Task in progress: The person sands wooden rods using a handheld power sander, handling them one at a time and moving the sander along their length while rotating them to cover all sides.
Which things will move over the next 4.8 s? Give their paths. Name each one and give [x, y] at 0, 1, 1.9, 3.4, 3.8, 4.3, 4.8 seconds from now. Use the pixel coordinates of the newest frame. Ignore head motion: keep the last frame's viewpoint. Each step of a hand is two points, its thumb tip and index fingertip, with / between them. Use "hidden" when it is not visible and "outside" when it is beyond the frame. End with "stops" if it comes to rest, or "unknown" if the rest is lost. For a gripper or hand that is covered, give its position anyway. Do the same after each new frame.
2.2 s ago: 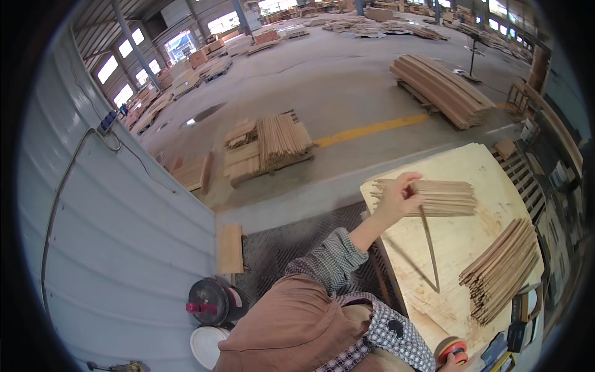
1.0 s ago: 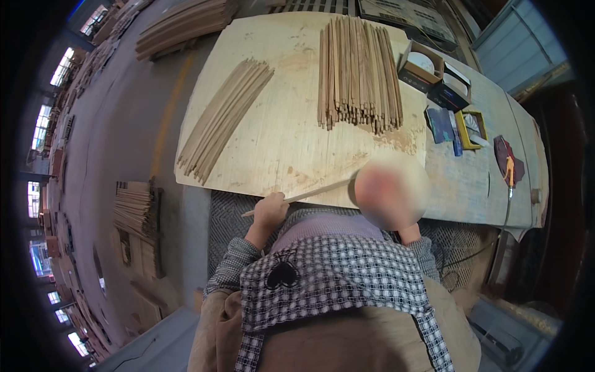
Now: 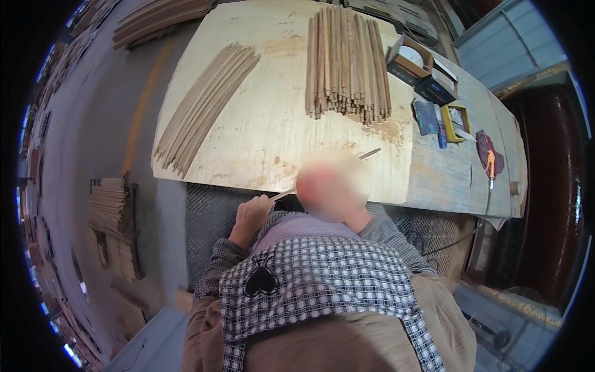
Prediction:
thin wooden rod: [298, 188] [310, 183] [307, 181] [304, 182] [291, 187] [311, 178] [308, 179]
red handheld power sander: [319, 184] [341, 170] [347, 171] [345, 165] [317, 175] [359, 159] [354, 158]
right hand: [313, 193]/[311, 171] [335, 173]/[336, 155] [351, 177]/[349, 154] [339, 168]/[338, 153] [313, 177]/[310, 166] [353, 165]/[354, 151] [352, 163]/[354, 152]

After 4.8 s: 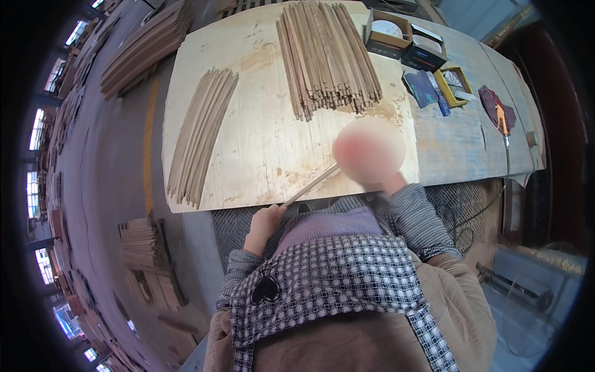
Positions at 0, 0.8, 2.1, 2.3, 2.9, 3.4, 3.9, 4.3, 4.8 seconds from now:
thin wooden rod: [317, 180] [292, 198] [315, 181] [319, 179] [315, 180] [317, 182] [305, 192] [317, 179] [312, 183]
red handheld power sander: [354, 151] [354, 154] [351, 155] [357, 150] [358, 148] [361, 149] [325, 178] [351, 155] [336, 165]
right hand: [353, 156]/[353, 145] [356, 157]/[350, 141] [346, 159]/[344, 147] [351, 155]/[351, 144] [350, 159]/[345, 147] [354, 158]/[350, 141] [323, 181]/[315, 169] [352, 161]/[351, 145] [333, 171]/[326, 158]

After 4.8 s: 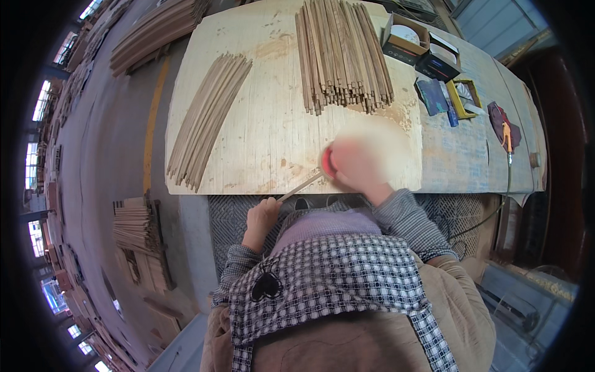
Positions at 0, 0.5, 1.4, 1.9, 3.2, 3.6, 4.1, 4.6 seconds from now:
thin wooden rod: [314, 178] [318, 176] [303, 189] [303, 187] [313, 179] [307, 181] [314, 176] [301, 186]
red handheld power sander: [340, 162] [360, 149] [331, 167] [366, 140] [350, 154] [318, 171] [344, 156] [325, 167]
right hand: [336, 168]/[331, 153] [356, 153]/[355, 139] [322, 175]/[322, 160] [359, 143]/[362, 135] [354, 157]/[350, 136] [322, 178]/[317, 159] [341, 160]/[344, 148] [321, 181]/[312, 165]

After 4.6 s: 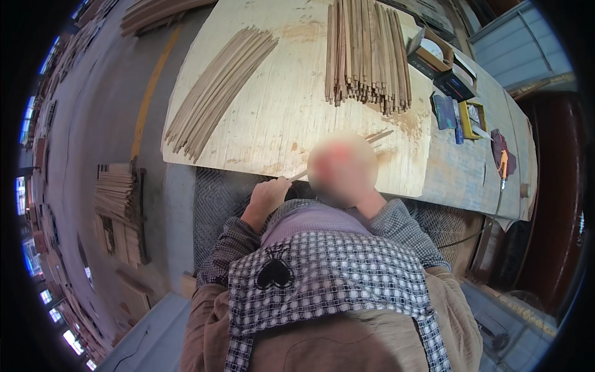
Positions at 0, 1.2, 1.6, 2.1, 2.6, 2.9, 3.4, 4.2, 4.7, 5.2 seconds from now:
thin wooden rod: [306, 173] [316, 163] [312, 163] [309, 167] [301, 183] [300, 186] [297, 185] [297, 188] [301, 185] [303, 187]
red handheld power sander: [337, 158] [360, 146] [367, 141] [352, 161] [356, 151] [353, 151] [354, 148] [355, 144] [322, 163] [351, 150]
left hand: [289, 185]/[281, 188] [282, 186]/[274, 189] [280, 188]/[272, 190] [267, 197]/[259, 202] [261, 210]/[253, 211] [258, 212]/[251, 213] [255, 213]/[249, 213] [254, 215]/[248, 215] [259, 212]/[252, 215] [263, 214]/[256, 216]
right hand: [330, 171]/[325, 154] [360, 149]/[361, 134] [364, 147]/[365, 132] [350, 169]/[354, 150] [354, 159]/[355, 139] [353, 168]/[355, 140] [355, 168]/[355, 139] [355, 162]/[354, 136] [318, 179]/[307, 161] [349, 164]/[349, 140]

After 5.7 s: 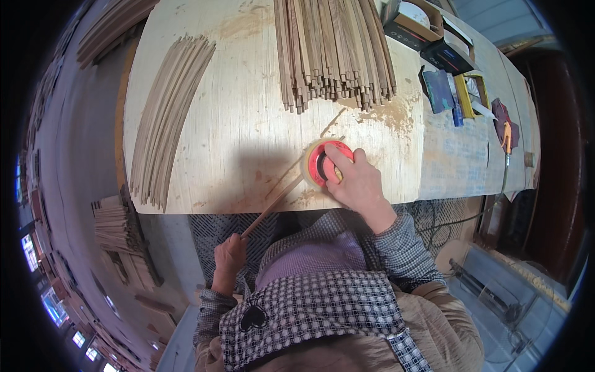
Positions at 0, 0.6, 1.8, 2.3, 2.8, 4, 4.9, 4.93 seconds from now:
thin wooden rod: [281, 198] [287, 189] [278, 193] [290, 187] [287, 185] [288, 196] [299, 208] [300, 209]
red handheld power sander: [327, 164] [280, 217] [317, 165] [267, 216] [339, 156] [329, 162] [333, 161] [329, 165]
left hand: [245, 240]/[237, 245] [246, 239]/[239, 243] [247, 233]/[240, 238] [257, 232]/[250, 236] [254, 229]/[247, 233] [255, 238]/[248, 242] [257, 246]/[250, 248] [258, 246]/[250, 248]
right hand: [332, 181]/[329, 148] [289, 232]/[270, 211] [316, 174]/[310, 151] [276, 228]/[255, 216] [347, 172]/[341, 139] [325, 171]/[317, 152] [338, 175]/[332, 152] [334, 181]/[326, 159]

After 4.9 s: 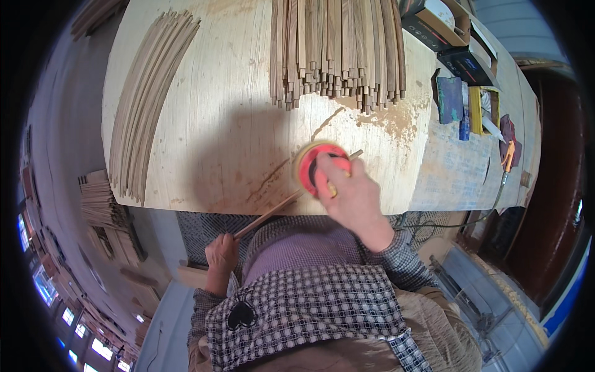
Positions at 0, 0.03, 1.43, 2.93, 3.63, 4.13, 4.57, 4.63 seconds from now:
thin wooden rod: [283, 204] [283, 204] [293, 190] [287, 190] [280, 199] [281, 194] stops
red handheld power sander: [322, 169] [317, 173] [264, 218] [269, 215] [307, 201] [328, 185] [267, 215] [266, 215]
left hand: [237, 240]/[230, 243] [238, 240]/[230, 243] [246, 227]/[236, 231] [239, 226]/[235, 229] [238, 229]/[229, 233] [236, 229]/[226, 234] [242, 227]/[232, 230] [241, 227]/[232, 230]
right hand: [326, 185]/[322, 159] [320, 192]/[314, 167] [273, 236]/[250, 217] [278, 225]/[257, 208] [311, 211]/[306, 189] [328, 199]/[329, 170] [275, 230]/[260, 212] [272, 233]/[256, 217]

